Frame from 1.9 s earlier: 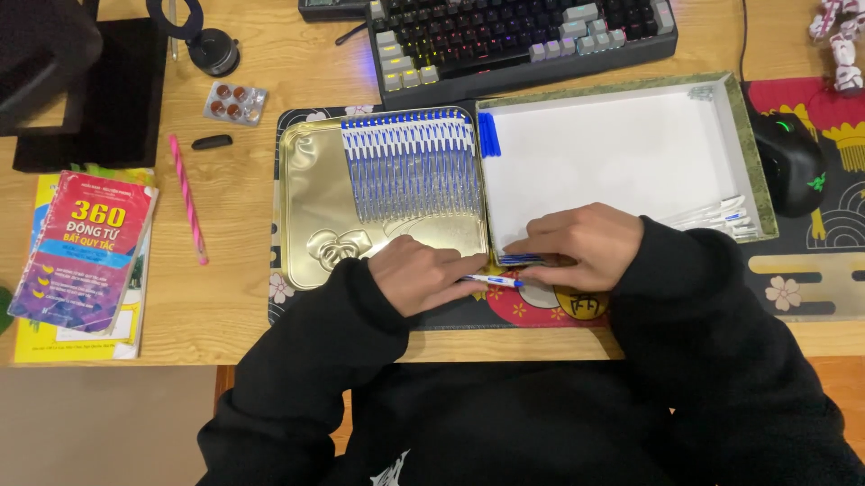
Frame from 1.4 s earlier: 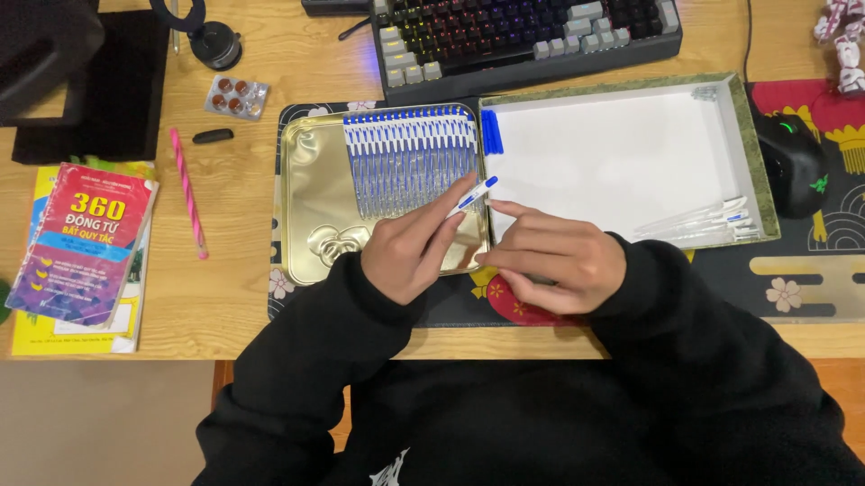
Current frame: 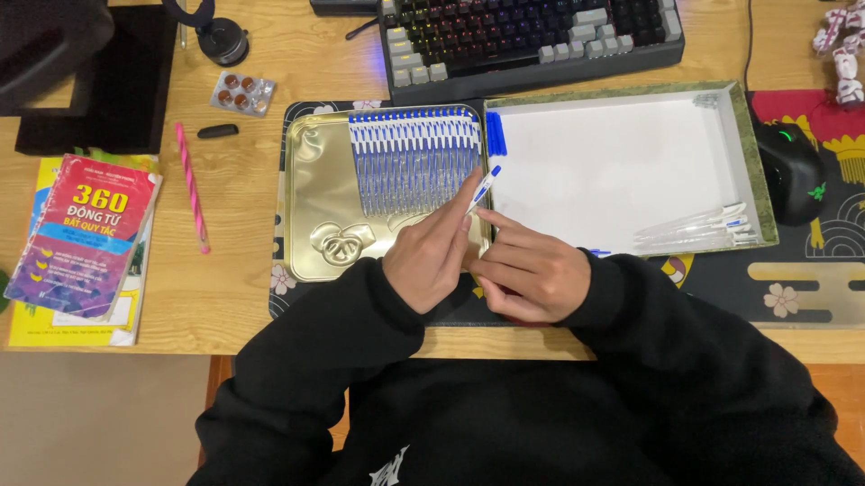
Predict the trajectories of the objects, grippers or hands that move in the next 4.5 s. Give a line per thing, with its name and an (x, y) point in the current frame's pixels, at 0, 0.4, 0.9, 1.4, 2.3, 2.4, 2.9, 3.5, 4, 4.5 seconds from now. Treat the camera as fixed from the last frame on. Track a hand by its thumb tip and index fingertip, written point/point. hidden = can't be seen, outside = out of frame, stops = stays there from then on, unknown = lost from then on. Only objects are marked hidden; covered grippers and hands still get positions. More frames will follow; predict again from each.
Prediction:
clear pen barrel with white clip: (469, 212) (477, 212) (487, 239) (474, 233) (462, 224) stops
blue pen plunger: (495, 171) (499, 177) (517, 194) (536, 215) (540, 184) (549, 175) (509, 104) (498, 129) (506, 134) (514, 131)
left hand: (466, 222)/(478, 168) (467, 232)/(488, 178) (475, 241)/(517, 212) (465, 239)/(504, 211) (454, 227)/(488, 205) (454, 228)/(489, 207) (453, 226)/(488, 204) stops
right hand: (479, 280)/(467, 271) (472, 281)/(473, 282) (527, 197)/(541, 241) (543, 186)/(565, 235) (551, 187)/(548, 175) (554, 181)/(550, 163) (526, 132)/(510, 122) (508, 151)/(496, 128) (512, 154)/(500, 123) (507, 148)/(503, 116)

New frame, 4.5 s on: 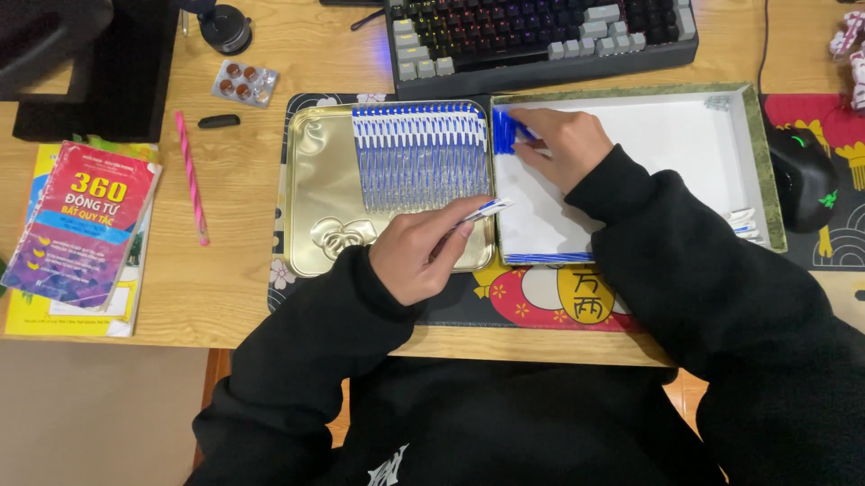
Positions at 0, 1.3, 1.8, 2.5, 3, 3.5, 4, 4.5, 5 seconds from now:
right hand: (514, 147)/(511, 114) (524, 145)/(522, 112) (517, 154)/(512, 123) (511, 151)/(511, 125) (508, 155)/(511, 125) (519, 152)/(514, 129) (513, 151)/(506, 129) stops

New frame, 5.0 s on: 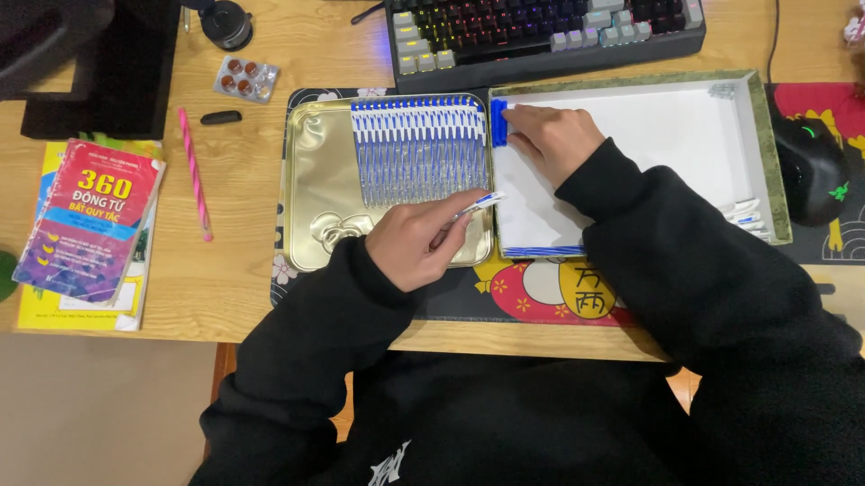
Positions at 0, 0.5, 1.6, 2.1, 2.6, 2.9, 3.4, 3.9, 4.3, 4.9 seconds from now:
clear pen barrel with white clip: (458, 216) (459, 214) (453, 205) (455, 191) (448, 177) (446, 174) (446, 176) (447, 179) (449, 181) (452, 185)
blue ink refill: hidden hidden hidden (493, 193) (546, 151) (573, 141) (564, 226) (564, 247) (553, 249) (552, 249)
left hand: (460, 221)/(487, 193) (460, 221)/(486, 194) (465, 201)/(493, 198) (453, 195)/(480, 185) (419, 178)/(460, 155) (433, 178)/(457, 153) (438, 181)/(462, 152) (442, 184)/(466, 156) (444, 185)/(467, 161) (445, 187)/(468, 164)
right hand: (509, 139)/(508, 124) (516, 138)/(515, 119) (515, 224)/(505, 204) (531, 194)/(523, 191) (605, 151)/(598, 144) (631, 146)/(626, 139) (558, 237)/(554, 224) (556, 270)/(537, 249) (551, 280)/(514, 227) (544, 268)/(510, 227)

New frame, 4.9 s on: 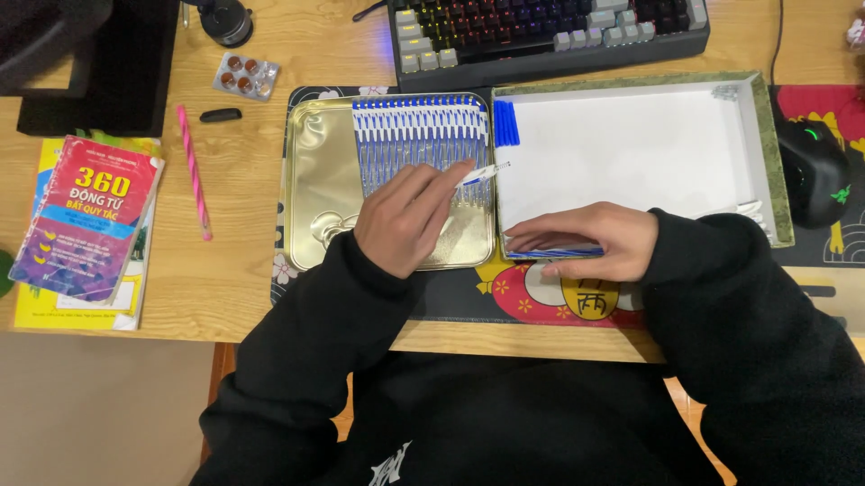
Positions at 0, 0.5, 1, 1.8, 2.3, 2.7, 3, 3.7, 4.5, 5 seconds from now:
clear pen barrel with white clip: (454, 186) (456, 191) (468, 204) (471, 213) stops
small metal spring: (506, 166) (508, 173) (521, 192) (561, 180) (728, 88) (734, 86) (734, 85) hidden hidden hidden
left hand: (447, 189)/(471, 165) (453, 194)/(476, 172) (462, 205)/(489, 186) (470, 210)/(504, 201) (453, 208)/(501, 196) stops
right hand: (546, 270)/(512, 228) (546, 263)/(514, 234) (547, 237)/(528, 211) (575, 181)/(572, 170) (738, 82)/(749, 87) (751, 72)/(760, 78) (751, 73)/(761, 77) (717, 108)/(759, 91) (738, 86)/(757, 90) (728, 73)/(751, 76)

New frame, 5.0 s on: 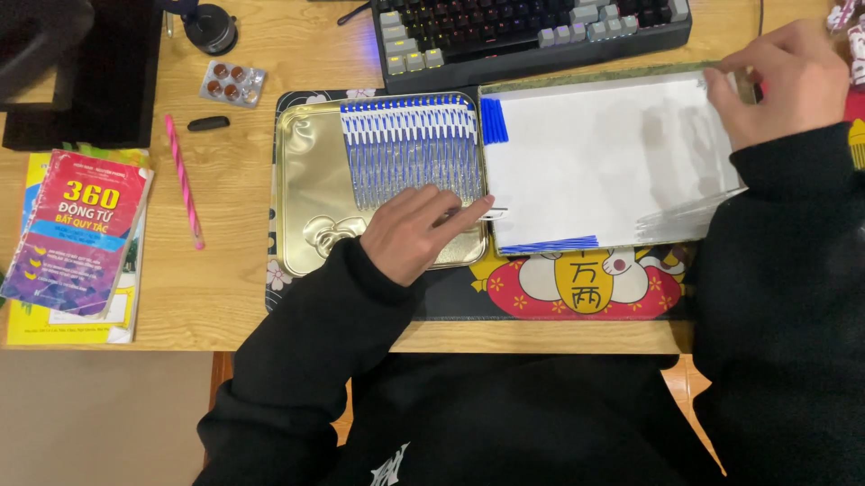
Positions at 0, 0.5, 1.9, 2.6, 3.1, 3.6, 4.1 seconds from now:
clear pen barrel with white clip: (459, 213) (481, 223) (692, 203) stops
clear pen barrel with white clip: (347, 155) (347, 155) (347, 155) (347, 155) (347, 155) (348, 156) (324, 157)
left hand: (442, 208)/(487, 194) (477, 222)/(499, 184) (442, 202)/(463, 187) (367, 156)/(351, 119) (348, 157)/(341, 136) (354, 160)/(351, 124) (351, 159)/(342, 149)
right hand: (711, 64)/(733, 65) (513, 228)/(505, 211) (706, 149)/(694, 139) (694, 124)/(685, 124) (686, 128)/(676, 125) (684, 132)/(670, 127) (680, 137)/(670, 126)

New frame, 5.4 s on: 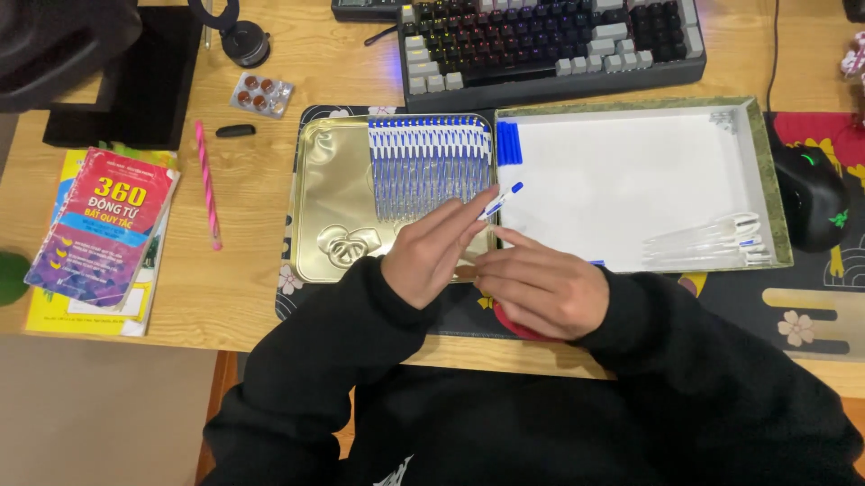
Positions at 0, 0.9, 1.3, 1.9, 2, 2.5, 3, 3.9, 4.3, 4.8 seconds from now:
clear pen barrel with white clip: (477, 221) (490, 237) (500, 233) (498, 256) (496, 260) (451, 242) (450, 231) stops
blue pen plunger: (516, 188) (525, 195) (526, 192) (539, 231) (541, 238) (600, 171) (525, 128) (517, 149) (511, 143) (509, 144)
left hand: (479, 230)/(497, 191) (475, 239)/(505, 194) (478, 246)/(510, 198) (461, 245)/(526, 228) (459, 244)/(524, 228) (456, 235)/(477, 201) (452, 228)/(488, 198) (456, 222)/(489, 199) (459, 227)/(490, 205) (463, 230)/(493, 208)
right hand: (493, 296)/(471, 288) (488, 296)/(476, 283) (484, 293)/(473, 283) (542, 231)/(556, 272) (549, 224)/(560, 279) (634, 155)/(610, 202) (526, 137)/(545, 148) (523, 160)/(523, 150) (519, 166)/(516, 144) (518, 169)/(513, 145)

